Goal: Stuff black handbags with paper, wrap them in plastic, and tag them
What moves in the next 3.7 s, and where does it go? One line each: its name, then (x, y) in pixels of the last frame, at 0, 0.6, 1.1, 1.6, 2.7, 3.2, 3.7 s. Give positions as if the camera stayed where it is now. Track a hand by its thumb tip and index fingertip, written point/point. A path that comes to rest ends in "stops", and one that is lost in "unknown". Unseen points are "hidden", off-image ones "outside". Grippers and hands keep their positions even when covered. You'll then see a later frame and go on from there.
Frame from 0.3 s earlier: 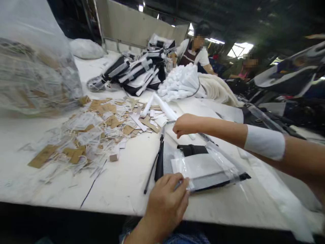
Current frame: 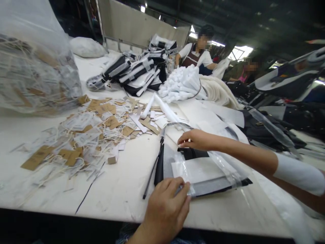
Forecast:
long clear tape strip: (182, 166) (185, 171) (184, 171) (182, 171) (182, 172) (183, 173) (182, 177)
left hand: (187, 197)/(192, 185) (188, 196)/(193, 184) (188, 196)/(193, 184) (188, 197)/(192, 185) (185, 196)/(192, 184) (187, 199)/(193, 187) (184, 197)/(188, 193)
right hand: (181, 147)/(180, 147) (185, 147)/(187, 149) (178, 146)/(179, 148) (173, 148)/(172, 147) (175, 155)/(172, 152) (175, 151)/(170, 143) (177, 161)/(173, 147)

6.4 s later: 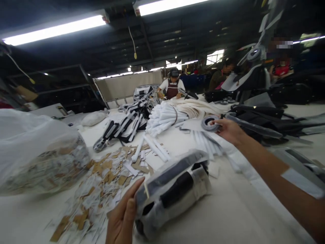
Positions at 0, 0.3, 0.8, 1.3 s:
black handbag in protective wrap: hidden (174, 204) (169, 227) (168, 228)
coiled shoulder strap in plastic: (210, 124) (244, 156) (182, 223) (165, 233)
right hand: (213, 122)/(209, 118) (265, 163)/(250, 141) (198, 214)/(186, 190) (181, 216)/(172, 182)

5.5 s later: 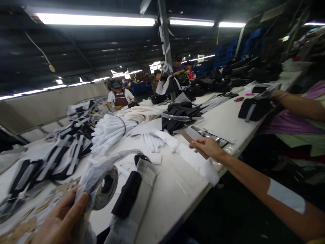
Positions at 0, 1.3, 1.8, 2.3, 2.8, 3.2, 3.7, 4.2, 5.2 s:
black handbag in protective wrap: (129, 207) outside outside outside outside outside outside outside outside
coiled shoulder strap in plastic: (103, 186) (92, 200) (90, 202) (91, 206) (89, 202) (93, 200) (85, 198) (86, 195) (93, 191)
brown and white cardboard strip: (195, 144) (140, 192) (113, 197) (115, 204) (98, 208) (75, 190) (111, 208) (89, 198) (89, 201)
left hand: (90, 189)/(89, 181) (88, 195)/(98, 188) (91, 199)/(98, 188) (93, 200)/(99, 189) (92, 200)/(97, 191) (93, 197)/(56, 177) (92, 202)/(87, 188) (94, 201)/(88, 190) (80, 211)/(86, 202)
right hand: (191, 142)/(190, 144) (128, 192)/(130, 191) (101, 212)/(97, 198) (97, 204)/(97, 193) (93, 195)/(92, 197) (93, 197)/(89, 196) (111, 187)/(104, 185) (95, 206)/(93, 186) (92, 202)/(98, 188)

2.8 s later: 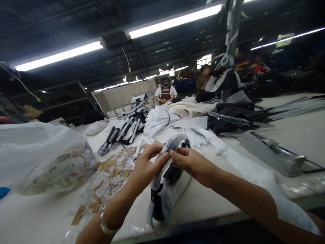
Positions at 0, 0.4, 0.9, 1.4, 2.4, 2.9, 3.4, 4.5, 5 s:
black handbag in protective wrap: (167, 188) (165, 190) (166, 191) (168, 191) (170, 192) (177, 185) (171, 191) hidden (183, 178)
coiled shoulder strap in plastic: (165, 156) (166, 156) (163, 153) (164, 151) (168, 150) (172, 151) (169, 152) hidden (163, 157)
brown and white cardboard strip: (173, 161) (159, 146) (178, 166) (166, 153) (165, 155) (168, 158) (167, 156) hidden (163, 158)
left hand: (168, 155)/(168, 152) (168, 154)/(144, 136) (167, 156)/(163, 148) (168, 157)/(165, 149) (162, 158)/(165, 155) (164, 167)/(168, 151) (166, 163)/(165, 152) unknown
right hand: (173, 151)/(166, 154) (171, 153)/(164, 153) (180, 152)/(173, 150) (173, 158)/(168, 148) (169, 156)/(168, 151) (172, 156)/(168, 155) (172, 159)/(169, 154) (275, 144)/(283, 148) (299, 147)/(302, 152)

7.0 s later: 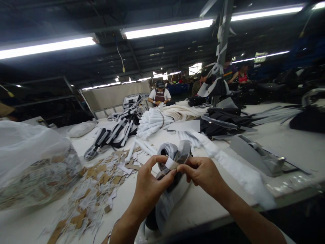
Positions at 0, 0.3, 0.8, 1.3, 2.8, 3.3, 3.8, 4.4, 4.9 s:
brown and white cardboard strip: (171, 164) (169, 164) (169, 164) (170, 165) (173, 157) stops
brown hang tag with string: hidden hidden hidden hidden hidden hidden hidden (81, 159) (125, 169)
left hand: (173, 170)/(168, 163) (173, 168)/(169, 163) (175, 169)/(169, 165) (173, 171)/(161, 156) (109, 182)/(107, 179) (96, 167)/(94, 165) (111, 189)/(111, 184) (82, 150)/(83, 150) (115, 134)/(116, 133)
right hand: (176, 167)/(184, 176) (178, 167)/(175, 169) (178, 165)/(172, 161) (179, 168)/(172, 163) unknown

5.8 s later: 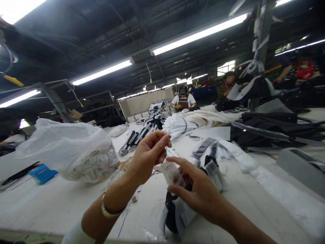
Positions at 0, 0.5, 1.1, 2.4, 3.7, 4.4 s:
black handbag in protective wrap: (189, 200) (189, 200) (189, 200) (189, 200) (189, 200) (184, 185)
brown and white cardboard strip: (194, 162) (194, 162) (194, 162) (194, 162) (194, 162) (189, 166)
brown hang tag with string: (173, 174) (183, 165) (191, 170) (220, 237) (177, 215) (164, 194)
left hand: (169, 137)/(169, 140) (167, 140)/(168, 143) (160, 148)/(160, 148) (169, 172)/(172, 172) (163, 189)/(168, 182) (161, 189)/(163, 184)
right hand: (172, 187)/(169, 159) (197, 170)/(188, 160) (190, 172)/(188, 187) (194, 192)/(196, 195) (177, 207)/(174, 200) (174, 196)/(167, 191)

